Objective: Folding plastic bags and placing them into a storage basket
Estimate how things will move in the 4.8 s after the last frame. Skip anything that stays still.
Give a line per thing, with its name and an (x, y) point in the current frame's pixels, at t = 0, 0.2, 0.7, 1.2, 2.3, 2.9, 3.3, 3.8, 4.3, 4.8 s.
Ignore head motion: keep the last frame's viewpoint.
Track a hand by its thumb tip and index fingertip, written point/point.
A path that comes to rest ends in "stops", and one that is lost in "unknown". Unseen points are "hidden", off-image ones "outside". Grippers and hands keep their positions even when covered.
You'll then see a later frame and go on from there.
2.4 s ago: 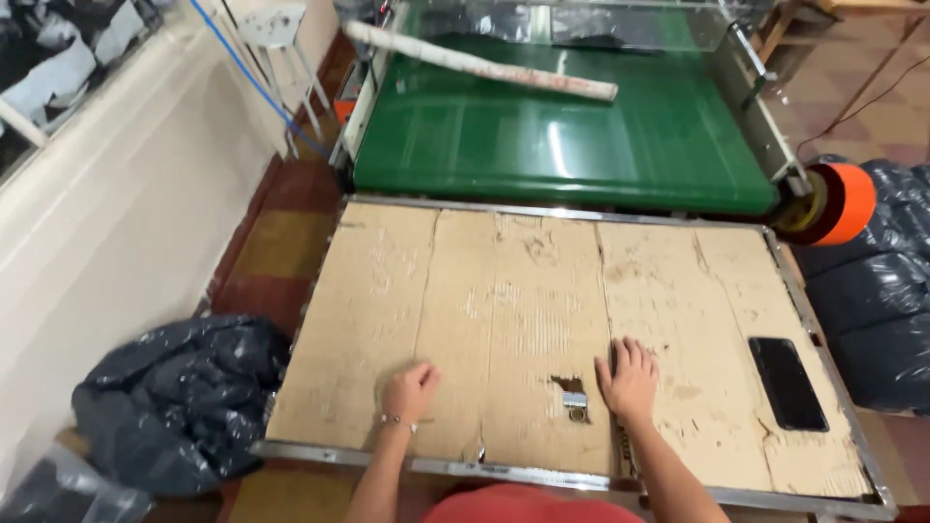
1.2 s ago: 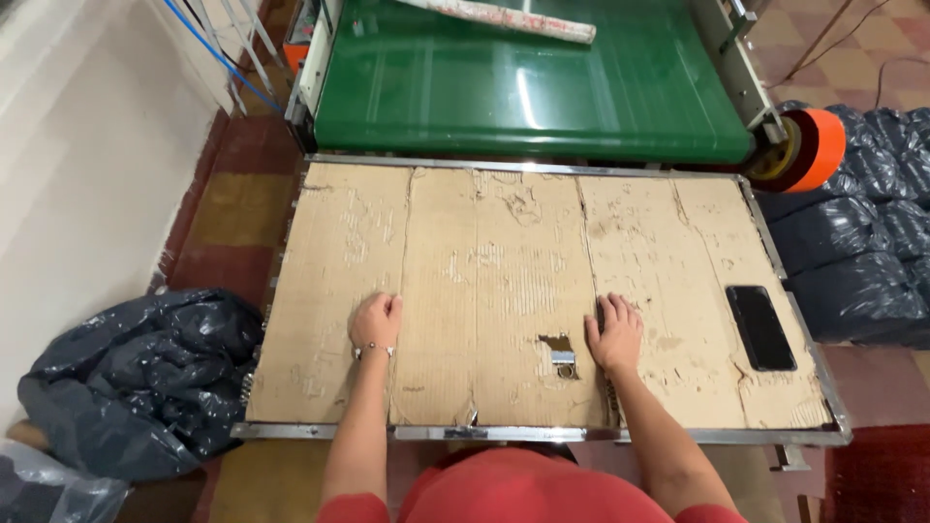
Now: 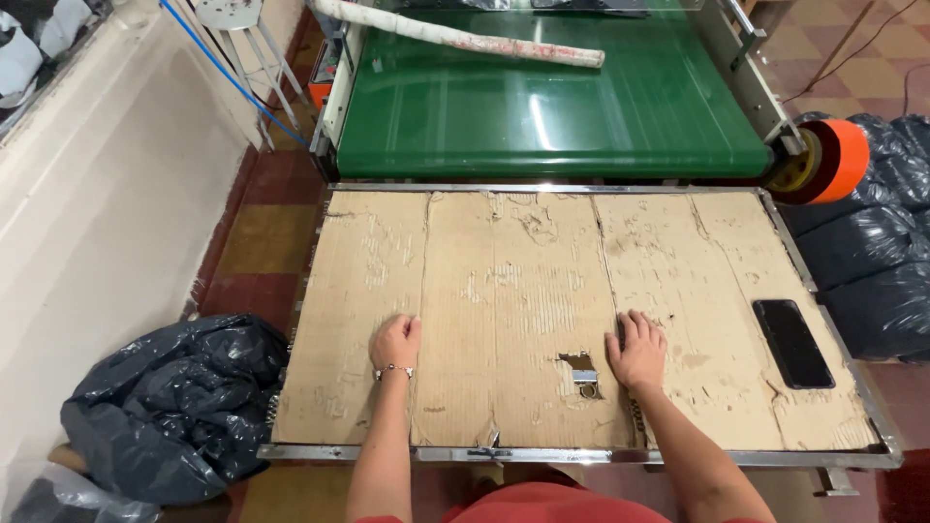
left hand: (417, 319)/(409, 332) (417, 319)/(409, 332) (417, 319)/(410, 331) (416, 319)/(408, 330) (455, 335)/(429, 294) (433, 327)/(421, 320) (436, 322)/(427, 337) stops
right hand: (606, 333)/(621, 313) (606, 334)/(621, 313) (605, 332)/(619, 312) (605, 332)/(620, 312) (603, 326)/(620, 305) (597, 331)/(619, 311) (597, 338)/(612, 352) stops

